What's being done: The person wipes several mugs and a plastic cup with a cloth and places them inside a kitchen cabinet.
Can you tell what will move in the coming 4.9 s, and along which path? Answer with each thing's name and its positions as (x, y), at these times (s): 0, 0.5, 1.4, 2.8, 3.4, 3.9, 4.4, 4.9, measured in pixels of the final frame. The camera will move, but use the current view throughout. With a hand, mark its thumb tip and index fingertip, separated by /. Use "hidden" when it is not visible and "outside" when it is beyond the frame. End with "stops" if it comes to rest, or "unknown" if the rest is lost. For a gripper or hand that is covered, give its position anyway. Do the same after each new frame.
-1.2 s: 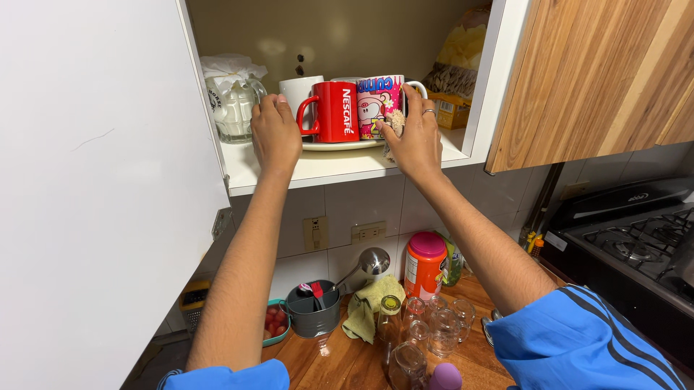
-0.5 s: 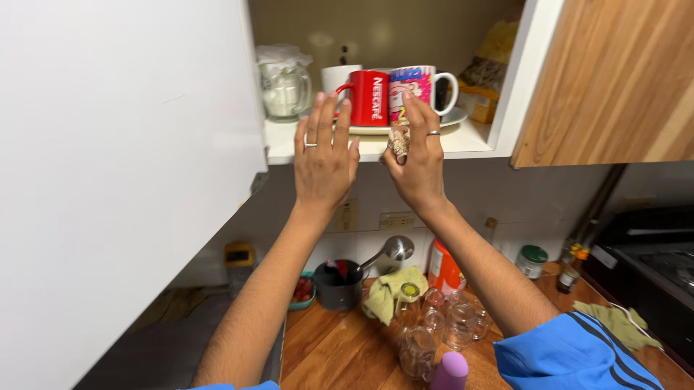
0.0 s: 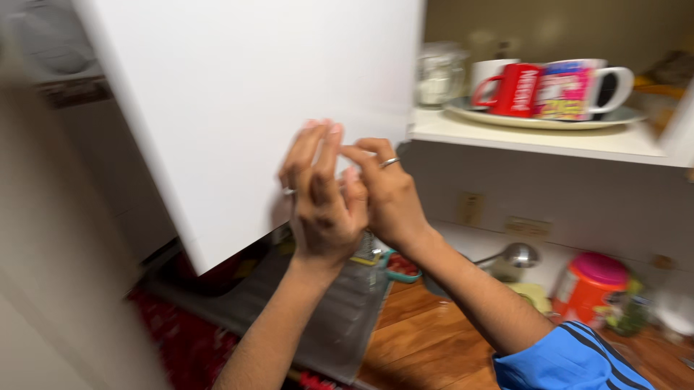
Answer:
wooden cabinet door with white inside: (260, 103) (279, 121) (549, 101) hidden hidden hidden hidden hidden
purple plastic cup: outside outside outside outside outside (538, 386) outside outside
cream patterned cloth: (422, 180) (246, 264) outside (636, 329) outside outside outside outside
left hand: (348, 167)/(336, 125) (189, 232)/(185, 204) (646, 228)/outside (575, 326)/(574, 315) (515, 386)/(519, 383) (503, 366)/(508, 365) (495, 388)/(504, 389) outside
right hand: (350, 179)/(344, 150) (230, 257)/(195, 230) (688, 255)/outside (623, 324)/(643, 295) outside outside outside outside

